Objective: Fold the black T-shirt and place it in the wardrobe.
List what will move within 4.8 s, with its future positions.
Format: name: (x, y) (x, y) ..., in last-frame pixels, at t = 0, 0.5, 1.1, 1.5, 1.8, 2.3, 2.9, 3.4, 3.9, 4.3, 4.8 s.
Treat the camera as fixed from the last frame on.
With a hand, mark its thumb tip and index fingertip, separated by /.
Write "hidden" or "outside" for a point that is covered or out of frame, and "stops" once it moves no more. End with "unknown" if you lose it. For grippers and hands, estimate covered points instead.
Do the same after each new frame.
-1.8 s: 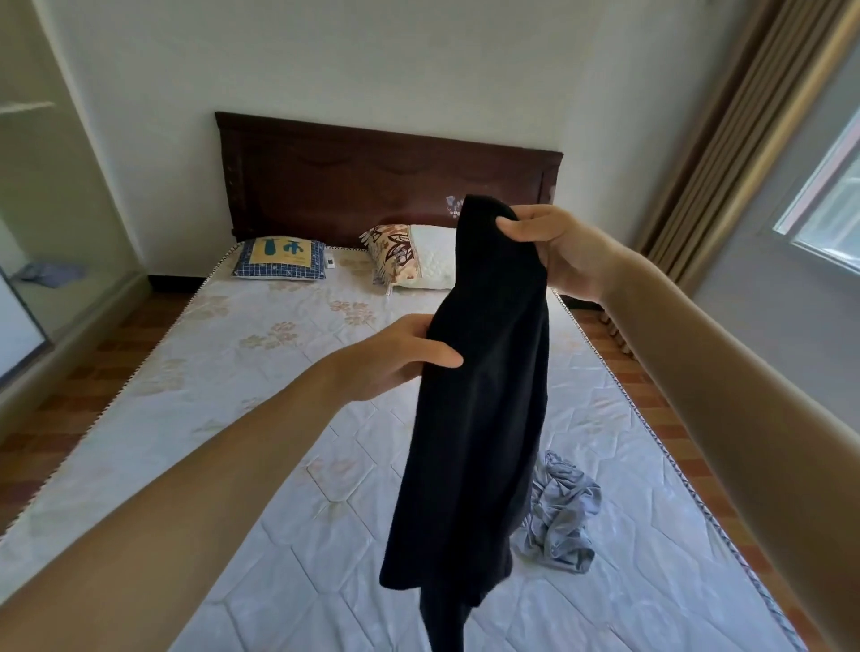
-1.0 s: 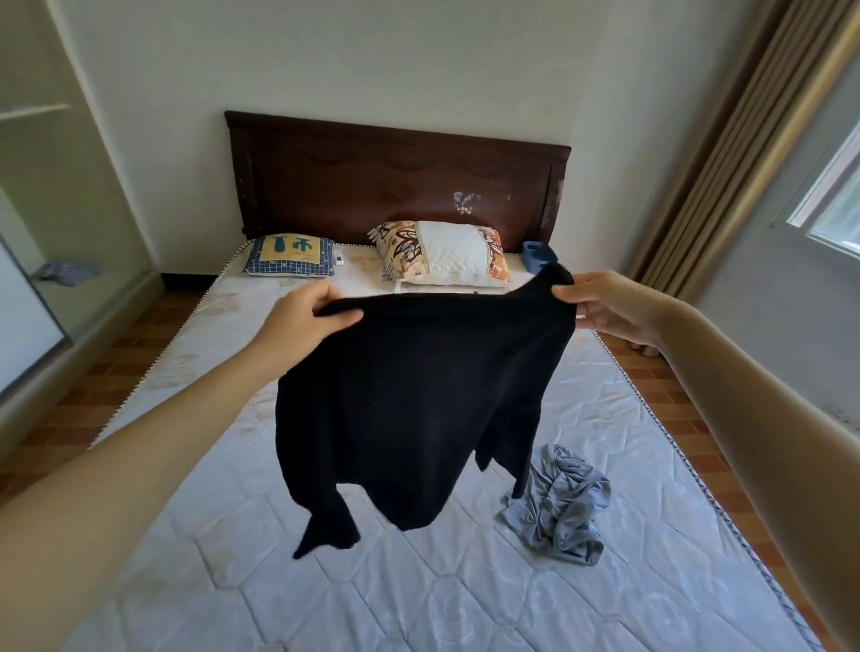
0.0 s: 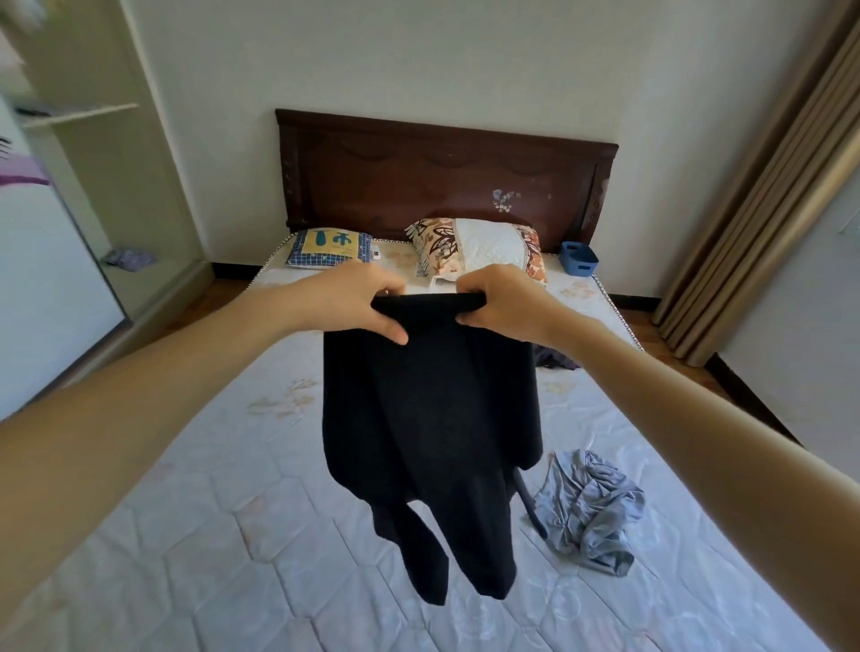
black T-shirt: (430, 410) (412, 428) (416, 194) (404, 386) (380, 494) (378, 508) (373, 512) (379, 511) (389, 543) stops
left hand: (413, 339)/(399, 320) (356, 387)/(368, 377) (333, 156)/(352, 153) (330, 458)/(353, 438) (323, 620)/(343, 593) (308, 626)/(316, 608) (275, 651)/(280, 644) (297, 634)/(302, 618) outside (375, 597)/(380, 579) (470, 520)/(466, 497)
right hand: (461, 317)/(467, 313) (511, 417)/(495, 407) (507, 152)/(497, 145) (462, 433)/(447, 422) (449, 566)/(438, 561) (464, 591)/(456, 577) (453, 598)/(450, 597) (501, 601)/(488, 585) outside (480, 585)/(480, 572) (488, 505)/(502, 494)

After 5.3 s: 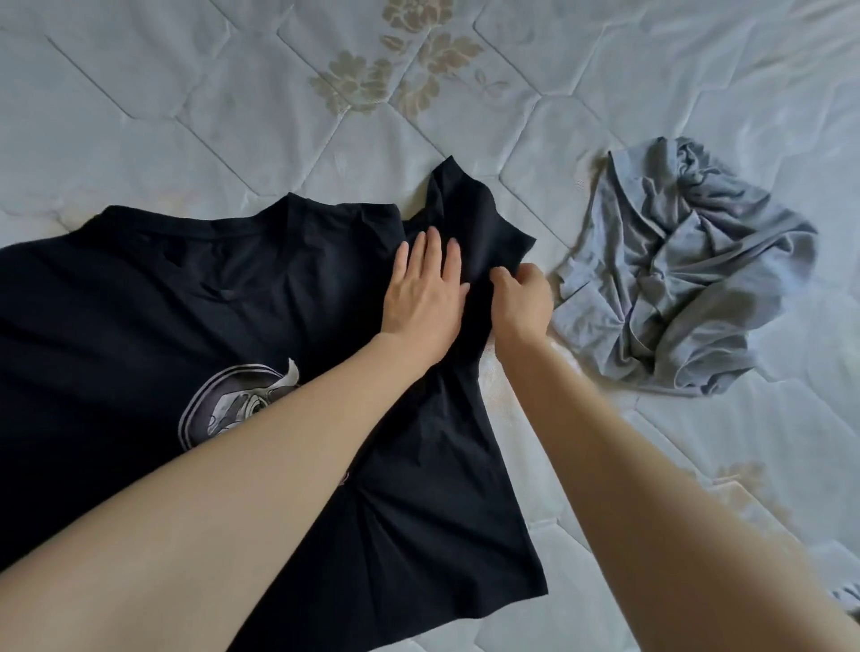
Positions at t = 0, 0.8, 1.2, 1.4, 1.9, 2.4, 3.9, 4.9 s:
black T-shirt: (262, 390) (355, 297) (409, 432) (390, 423) (252, 419) (252, 431) (316, 432) (290, 433)
left hand: (463, 278)/(446, 231) (543, 242)/(511, 197) (615, 228)/(615, 219) (596, 201)/(599, 188) (333, 260)/(357, 253) (323, 262)/(328, 264) (458, 218)/(458, 217) (401, 290)/(408, 243)
right hand: (500, 274)/(500, 287) (570, 321)/(587, 350) (589, 332)/(587, 332) (604, 322)/(601, 322) (435, 393)/(422, 379) (426, 422)/(403, 388) (483, 372)/(495, 371) (359, 428)/(377, 367)

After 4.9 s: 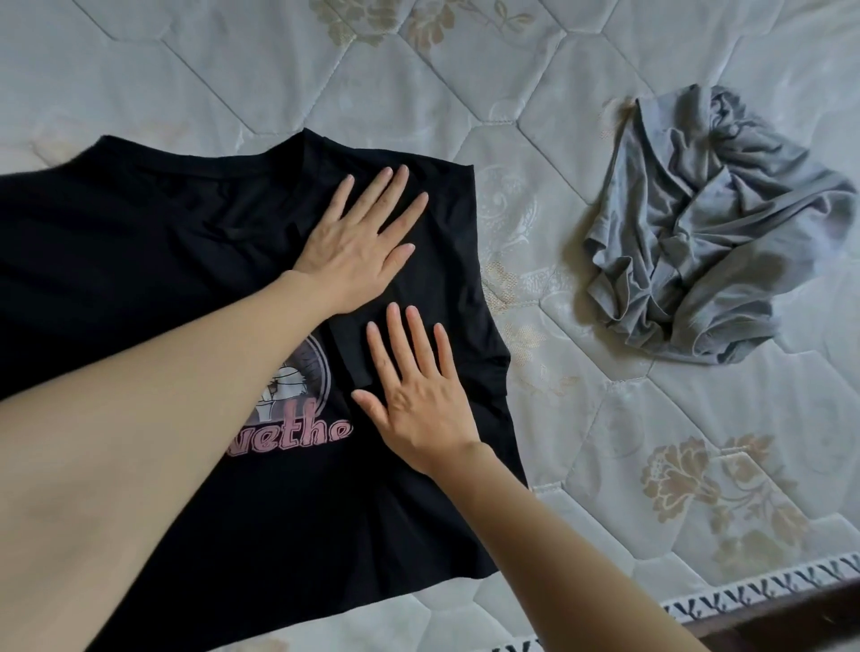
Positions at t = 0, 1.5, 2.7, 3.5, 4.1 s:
black T-shirt: (289, 390) (289, 390) (237, 391) (183, 405) (134, 409)
left hand: (408, 243)/(417, 193) outside outside outside outside
right hand: (361, 387)/(380, 325) outside outside outside outside

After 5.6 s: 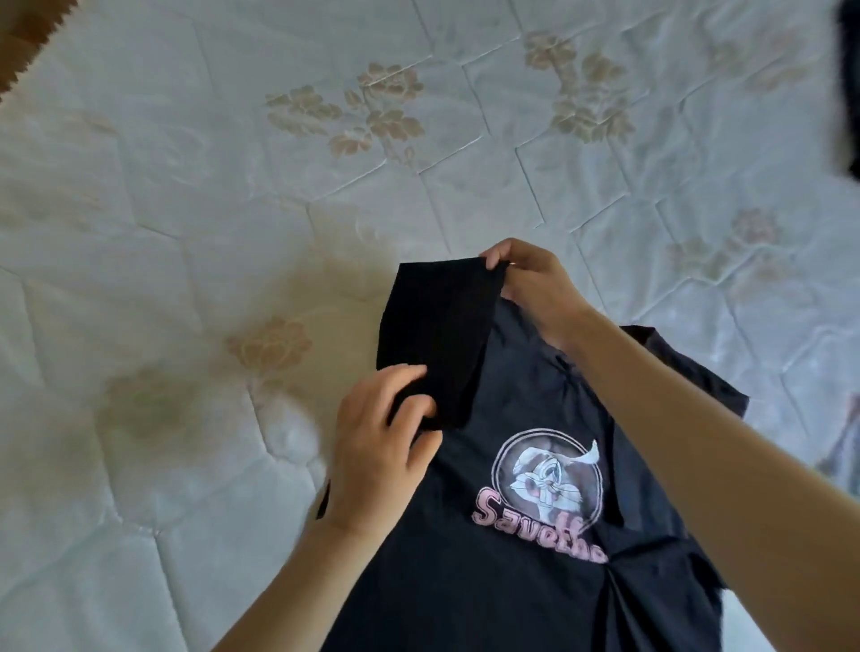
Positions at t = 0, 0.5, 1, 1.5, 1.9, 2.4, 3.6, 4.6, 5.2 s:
black T-shirt: (524, 484) (533, 499) (530, 498) (536, 497) (522, 502) (510, 495) (516, 492) (515, 470) (515, 470)
left hand: (424, 411)/(422, 409) (474, 480)/(485, 486) (467, 496)/(481, 489) (487, 507)/(482, 481) (409, 399)/(395, 378) (394, 424)/(366, 429) (431, 451)/(439, 450) (489, 492)/(491, 442) (491, 611)/(506, 553)
right hand: (505, 293)/(485, 274) (589, 400)/(569, 393) (557, 388)/(567, 385) (564, 393)/(568, 386) (450, 317)/(460, 299) (429, 296)/(440, 285) (435, 301)/(439, 281) (518, 417)/(539, 380) (526, 628)/(547, 564)

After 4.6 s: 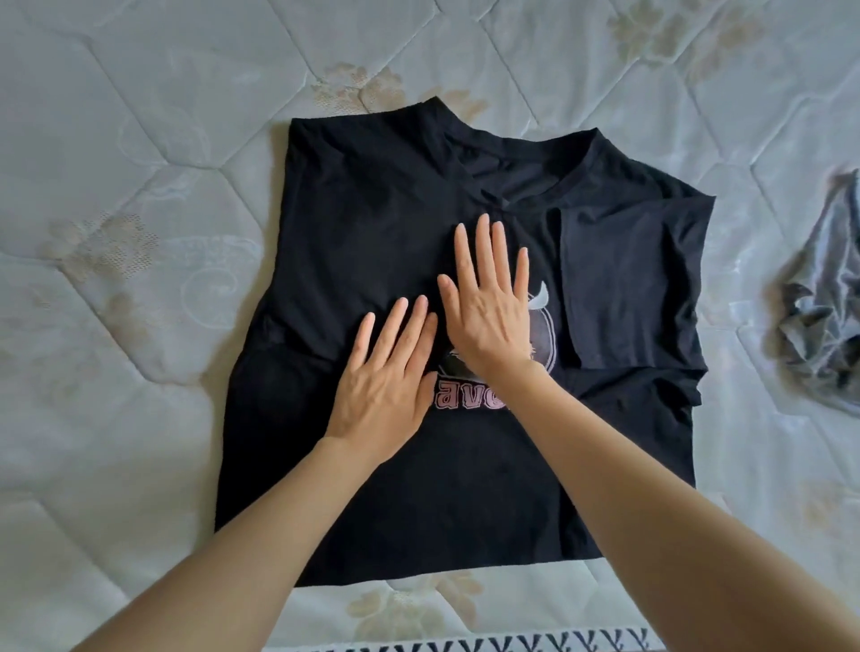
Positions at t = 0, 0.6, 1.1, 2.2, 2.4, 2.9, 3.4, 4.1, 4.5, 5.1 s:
black T-shirt: (457, 343) (457, 343) (457, 343) (496, 295) (495, 278) (488, 244) (486, 224) (484, 215) stops
left hand: (428, 365)/(422, 311) (454, 480)/(461, 422) (404, 564)/(472, 508) (308, 329)/(354, 310) (317, 225)/(352, 219) (294, 108)/(314, 114) (296, 80)/(319, 80) (397, 81)/(383, 47) (533, 236)/(536, 192) (517, 299)/(515, 252)
right hand: (447, 274)/(467, 227) (492, 487)/(507, 422) (590, 547)/(539, 502) (673, 322)/(652, 324) (673, 254)/(653, 256) (677, 150)/(657, 162) (649, 121)/(650, 147) (633, 120)/(649, 109) (586, 201)/(597, 158) (540, 286)/(549, 248)

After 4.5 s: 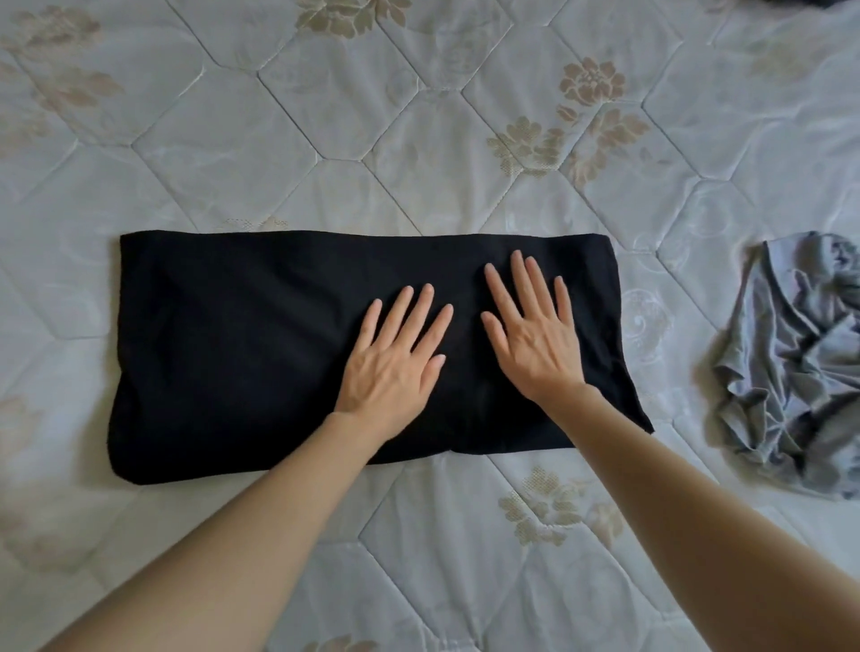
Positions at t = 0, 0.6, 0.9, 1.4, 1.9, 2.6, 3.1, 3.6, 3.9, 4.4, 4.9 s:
black T-shirt: (370, 347) (370, 347) (370, 347) (370, 347) (375, 359) (408, 362) (387, 359) (387, 359) (387, 359) (373, 362) (357, 365)
left hand: (437, 354)/(439, 308) (428, 422)/(423, 371) (405, 432)/(413, 381) (428, 463)/(426, 408) (407, 454)/(405, 461) (612, 454)/(637, 408) (427, 412)/(417, 362) (214, 440)/(188, 396) (143, 454)/(107, 441) (138, 435)/(140, 419) (123, 466)/(132, 477)
right hand: (488, 313)/(496, 267) (451, 406)/(459, 362) (540, 408)/(547, 362) (607, 430)/(629, 406) (624, 438)/(630, 452) (641, 438)/(632, 462) (484, 408)/(489, 363) (281, 433)/(293, 376) (175, 467)/(181, 412) (198, 414)/(175, 373) (212, 421)/(182, 380)

